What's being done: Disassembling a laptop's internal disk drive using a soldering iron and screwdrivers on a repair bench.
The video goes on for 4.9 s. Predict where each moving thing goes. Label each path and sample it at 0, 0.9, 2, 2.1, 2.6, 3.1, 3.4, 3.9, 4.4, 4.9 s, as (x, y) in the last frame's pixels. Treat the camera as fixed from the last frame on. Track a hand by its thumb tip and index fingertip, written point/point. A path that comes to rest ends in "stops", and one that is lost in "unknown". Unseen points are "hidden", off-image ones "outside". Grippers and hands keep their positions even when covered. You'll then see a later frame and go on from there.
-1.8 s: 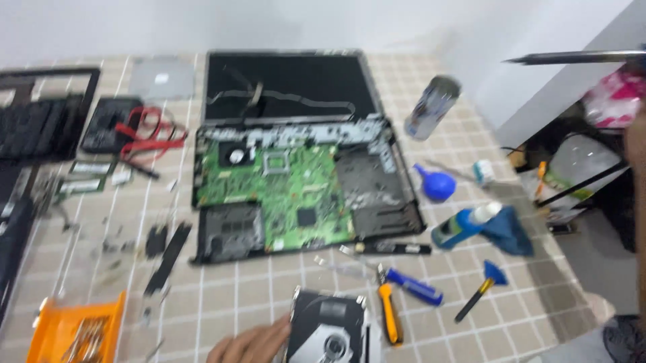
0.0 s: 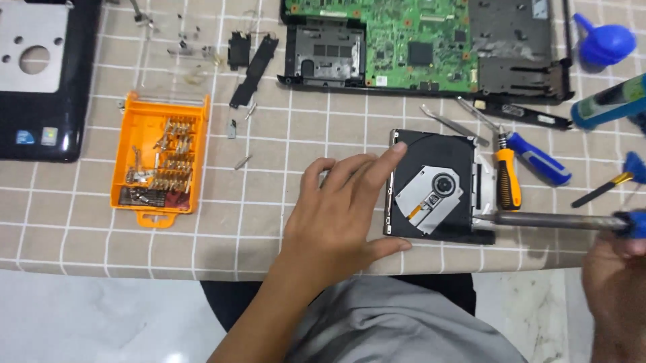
blue-handled soldering iron: (611, 223) (530, 197) (518, 192) (516, 193) (514, 192) stops
left hand: (402, 251)/(396, 151) (399, 244)/(399, 186) (412, 186)/(415, 133) (411, 169)/(414, 135) (412, 170)/(417, 133) stops
right hand: (645, 235)/outside (590, 159)/(558, 178) (579, 152)/(549, 170) (577, 154)/(547, 171) (568, 156)/(547, 173) (577, 153)/(546, 170) stops

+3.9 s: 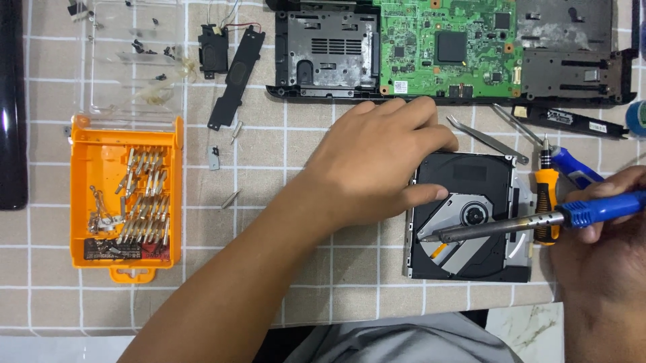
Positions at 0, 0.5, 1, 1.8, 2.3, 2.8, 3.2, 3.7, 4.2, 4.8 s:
right hand: outside/(609, 195) outside/(610, 198) outside/(606, 198) outside/(613, 191) outside/(608, 197) outside/(623, 190) outside/(617, 192) outside/(610, 193) outside/(623, 187) outside/(631, 182)

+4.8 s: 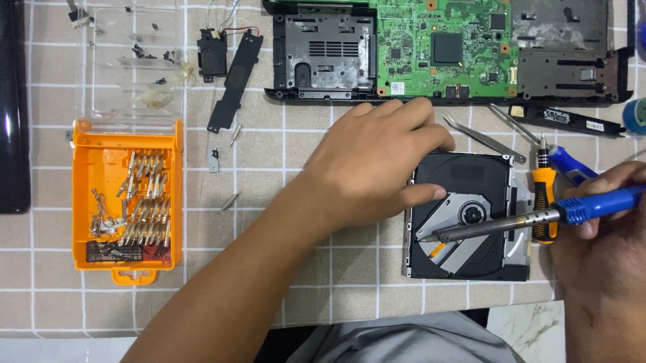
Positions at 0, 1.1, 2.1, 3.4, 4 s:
blue-handled soldering iron: (558, 213) (559, 212) outside hidden outside
left hand: (441, 196)/(445, 148) (441, 192)/(445, 148) (458, 177)/(465, 148) (438, 159)/(441, 150) (437, 159)/(438, 148)
right hand: outside/(627, 180) outside/(632, 178) outside unknown

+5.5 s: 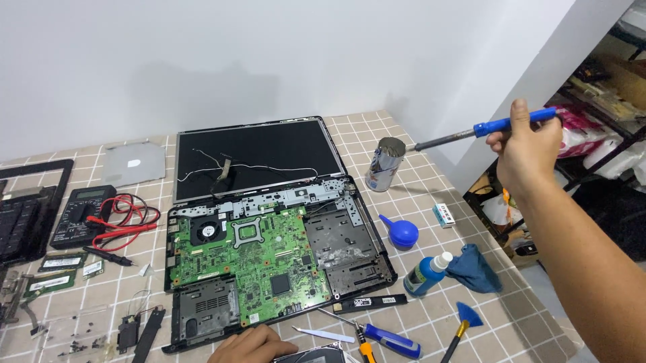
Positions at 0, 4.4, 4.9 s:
blue-handled soldering iron: (477, 131) (442, 138) (444, 149)
right hand: (520, 100)/(527, 117) (479, 118)/(481, 124) (480, 132)/(482, 139)

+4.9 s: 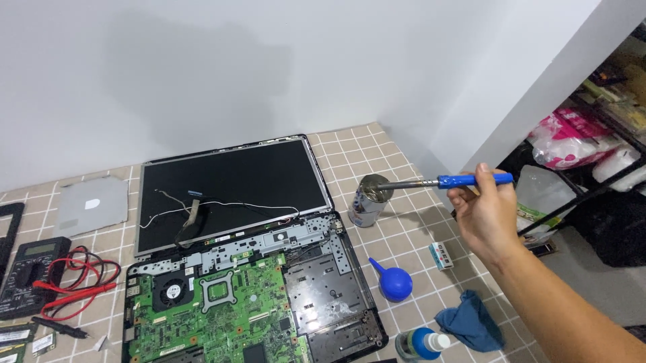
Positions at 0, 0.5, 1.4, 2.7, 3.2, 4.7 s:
blue-handled soldering iron: (440, 183) (427, 171) (427, 176) (432, 165) (417, 171) (392, 180)
right hand: (483, 166)/(484, 173) (467, 144)/(470, 152) (465, 160)/(460, 166) (479, 143)/(473, 145) (461, 147)/(456, 147) (435, 173)/(431, 168)

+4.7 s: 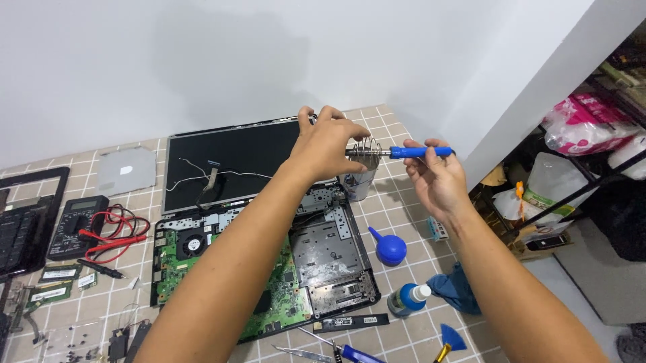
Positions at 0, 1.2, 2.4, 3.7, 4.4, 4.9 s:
orange and black screwdriver: (338, 356) (338, 356) (338, 356) outside outside outside
left hand: (362, 171)/(366, 139) (353, 183)/(357, 117) outside outside outside outside
right hand: (433, 147)/(430, 142) (430, 174)/(424, 176) outside outside outside outside/(295, 358)

